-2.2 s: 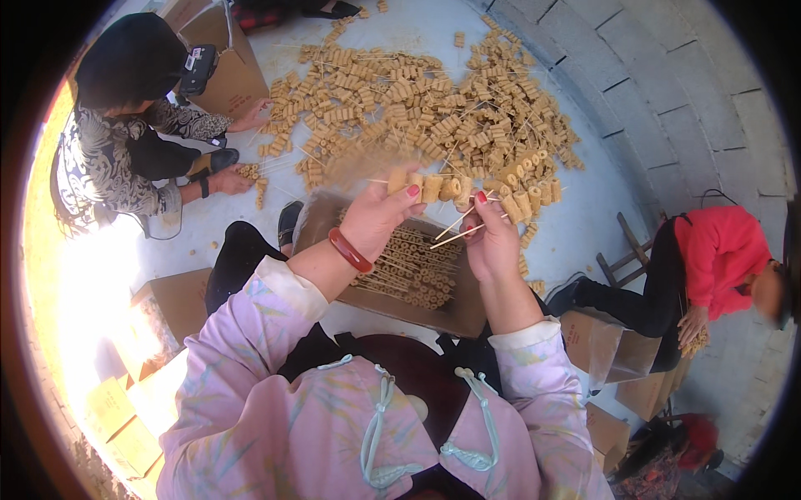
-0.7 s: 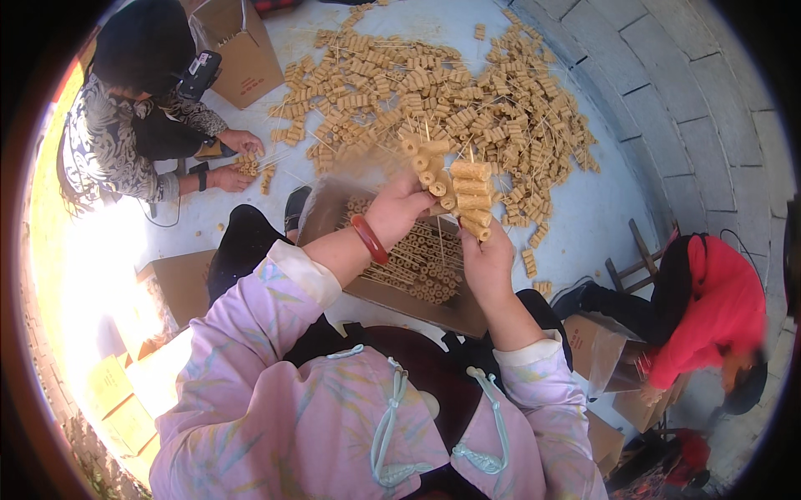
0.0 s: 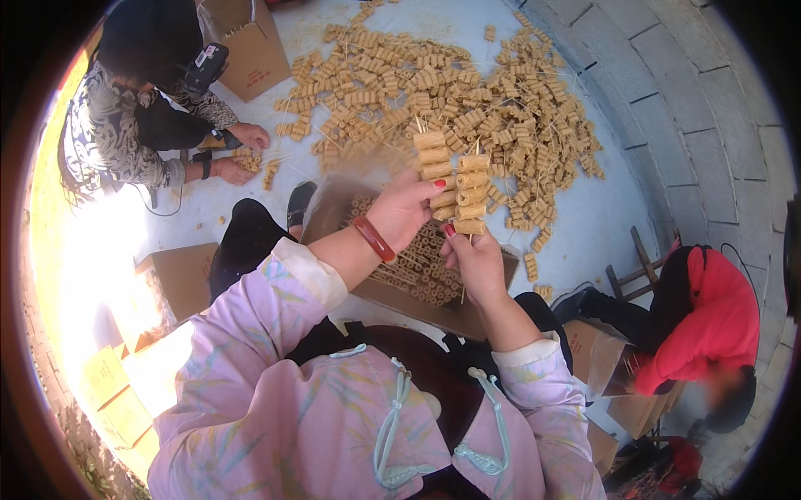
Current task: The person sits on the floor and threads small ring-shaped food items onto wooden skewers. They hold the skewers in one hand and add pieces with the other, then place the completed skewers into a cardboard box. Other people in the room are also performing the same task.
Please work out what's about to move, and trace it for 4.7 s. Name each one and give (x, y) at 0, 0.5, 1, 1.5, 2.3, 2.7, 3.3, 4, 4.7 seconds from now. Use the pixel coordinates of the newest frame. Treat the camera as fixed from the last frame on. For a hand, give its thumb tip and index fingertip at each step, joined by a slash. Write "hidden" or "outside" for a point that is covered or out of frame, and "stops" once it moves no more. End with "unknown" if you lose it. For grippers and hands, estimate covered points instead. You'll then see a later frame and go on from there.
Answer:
bundle of food-ring skewers: (423, 172) (425, 180) (437, 183) (432, 185) (435, 200) (436, 200) (431, 204) (426, 211) (422, 204)
skewer of tan food rings: (472, 194) (486, 185) (448, 183) hidden hidden hidden hidden hidden hidden
left hand: (436, 180)/(449, 159) (439, 185)/(445, 174) (431, 184)/(449, 172) (430, 180)/(444, 168) (423, 187)/(444, 174) (421, 175)/(445, 162) (418, 182)/(446, 173) (418, 190)/(450, 188) (411, 174)/(443, 168)
right hand: (448, 228)/(445, 227) (461, 225)/(463, 214) (451, 221)/(465, 198) (451, 218)/(469, 193) (431, 235)/(461, 190) (427, 234)/(462, 188) (417, 240)/(463, 179) (416, 245)/(454, 179) (417, 247)/(455, 186)

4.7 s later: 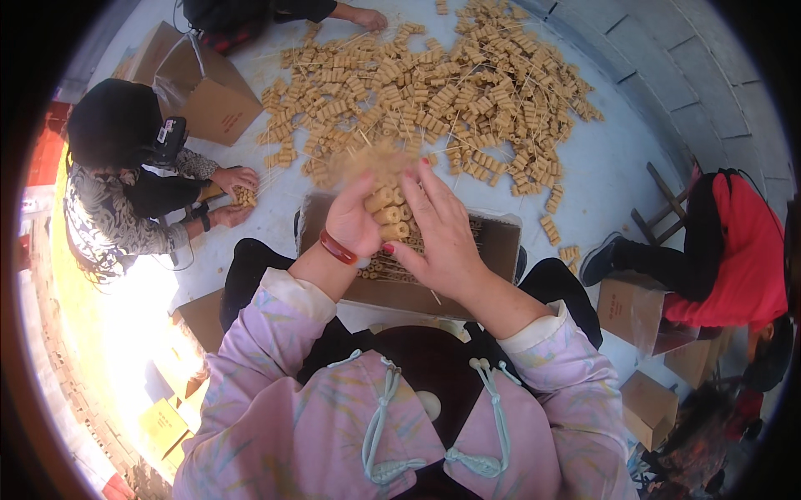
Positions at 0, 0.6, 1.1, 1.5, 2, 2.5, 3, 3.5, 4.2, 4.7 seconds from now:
left hand: (368, 174)/(403, 157) (384, 189)/(416, 172) (384, 190)/(416, 171) (381, 173)/(399, 168) (387, 183)/(398, 173) (383, 186)/(398, 182) (384, 182)/(404, 178) (386, 182)/(403, 177) (383, 182)/(408, 175) (366, 173)/(404, 167)
right hand: (397, 244)/(413, 172) (404, 226)/(417, 163) (406, 225)/(421, 164) (398, 234)/(423, 179) (399, 237)/(423, 185) (397, 241)/(421, 194) (396, 238)/(423, 186) (399, 240)/(424, 186) (405, 235)/(428, 184) (405, 244)/(428, 186)

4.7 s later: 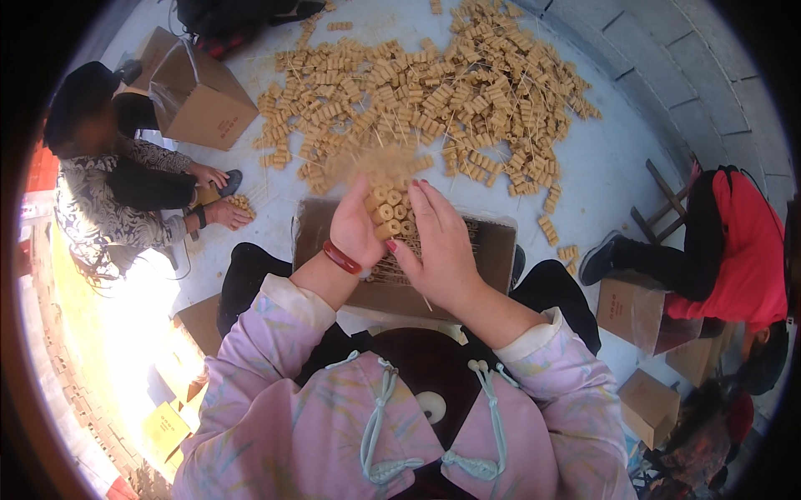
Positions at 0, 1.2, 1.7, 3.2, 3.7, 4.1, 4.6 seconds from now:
bundle of food-ring skewers: (388, 206) (371, 191) (369, 187) (370, 173) (396, 202) (393, 197) (378, 193)
skewer of tan food rings: hidden (473, 171) (466, 161) (403, 159) hidden hidden hidden
left hand: (358, 173)/(397, 166) (342, 168)/(375, 170) (339, 162)/(374, 165) (318, 140)/(383, 126) (368, 171)/(414, 162) (360, 168)/(406, 161) (343, 163)/(386, 159)
right hand: (398, 245)/(420, 185) (472, 192)/(479, 190) (486, 155)/(477, 158) (433, 249)/(431, 257) (399, 244)/(422, 169) (408, 234)/(426, 167) (441, 243)/(435, 212)

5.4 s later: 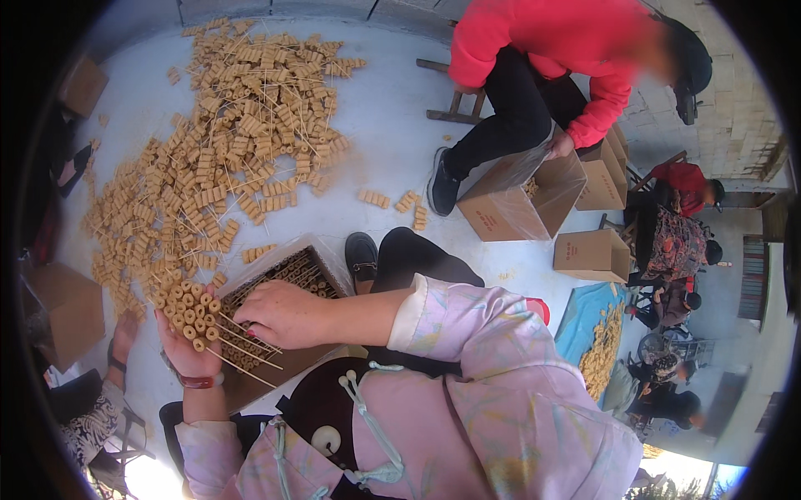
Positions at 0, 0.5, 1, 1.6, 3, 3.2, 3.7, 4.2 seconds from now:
bundle of food-ring skewers: (190, 312) (191, 311) (193, 308) (202, 307) (172, 322) (172, 331) (162, 341) (171, 334)
skewer of tan food rings: hidden hidden hidden hidden (193, 265) (199, 274) (191, 274) (181, 314)
left hand: (158, 310)/(181, 282) (159, 309)/(182, 282) (162, 308)/(183, 282) (171, 308)/(192, 282) (132, 335)/(150, 286) (126, 345)/(151, 287) (118, 355)/(135, 296) (129, 347)/(147, 297)
right hand: (254, 334)/(245, 325) (255, 341)/(247, 330) (261, 334)/(245, 323) (261, 321)/(245, 309) (285, 312)/(275, 313) (291, 346)/(281, 339) (287, 361)/(277, 353) (178, 315)/(176, 274)

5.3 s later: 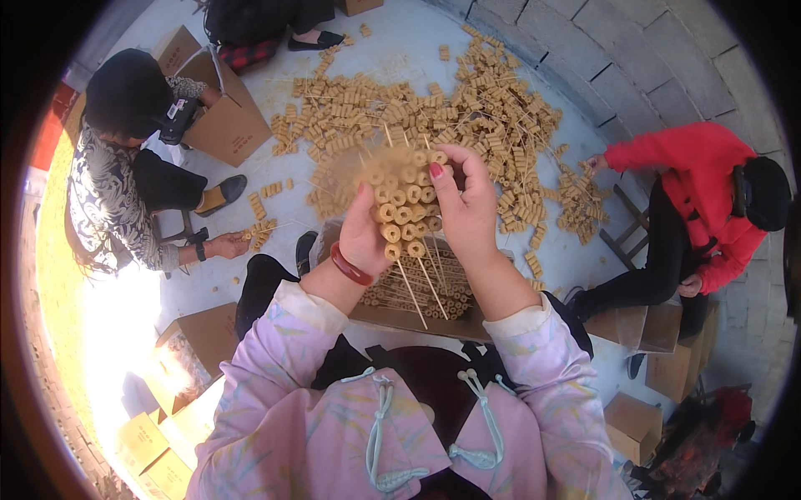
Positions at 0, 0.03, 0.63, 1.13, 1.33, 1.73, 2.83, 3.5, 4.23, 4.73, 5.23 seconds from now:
bundle of food-ring skewers: (408, 204) (407, 203) (407, 204) (397, 221) (398, 221) (390, 223) (433, 221) (454, 276) (450, 277) (448, 280) (452, 284)
left hand: (357, 177)/(408, 163) (357, 177)/(408, 163) (368, 165)/(421, 157) (355, 177)/(418, 173) (368, 185)/(422, 178) (376, 199)/(413, 187) (424, 234)/(452, 210) (443, 291)/(470, 255) (439, 283)/(458, 254) (436, 286)/(456, 260) (440, 288)/(456, 265)
right hand: (435, 169)/(441, 153) (435, 169)/(441, 152) (434, 182)/(463, 128) (395, 225)/(415, 161) (393, 244)/(419, 168) (376, 270)/(395, 194) (492, 283)/(497, 257) (441, 350)/(450, 342) (439, 318)/(445, 303) (446, 320)/(447, 307) (445, 321)/(449, 300)

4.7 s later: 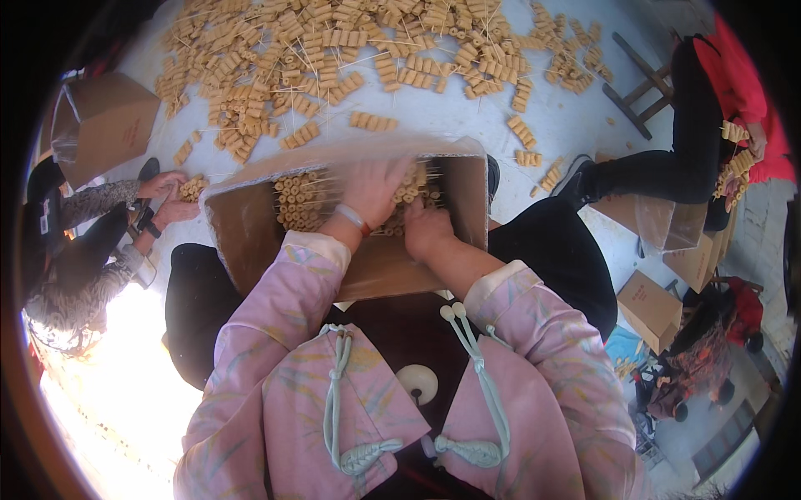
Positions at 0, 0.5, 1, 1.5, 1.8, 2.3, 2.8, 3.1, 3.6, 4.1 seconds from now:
left hand: (390, 195)/(406, 156) (397, 195)/(410, 161) (401, 192)/(418, 164) (403, 188)/(416, 164) (406, 186)/(417, 160) (390, 191)/(396, 179) (395, 196)/(401, 179) (384, 200)/(382, 180) (387, 197)/(391, 179) (393, 189)/(399, 178)
right hand: (415, 232)/(415, 213) (414, 234)/(414, 204) (415, 240)/(415, 202) (414, 236)/(416, 199) (418, 235)/(417, 197) (419, 232)/(418, 204) (417, 234)/(419, 201) (416, 230)/(416, 201) (418, 232)/(419, 205) (416, 219)/(420, 199)

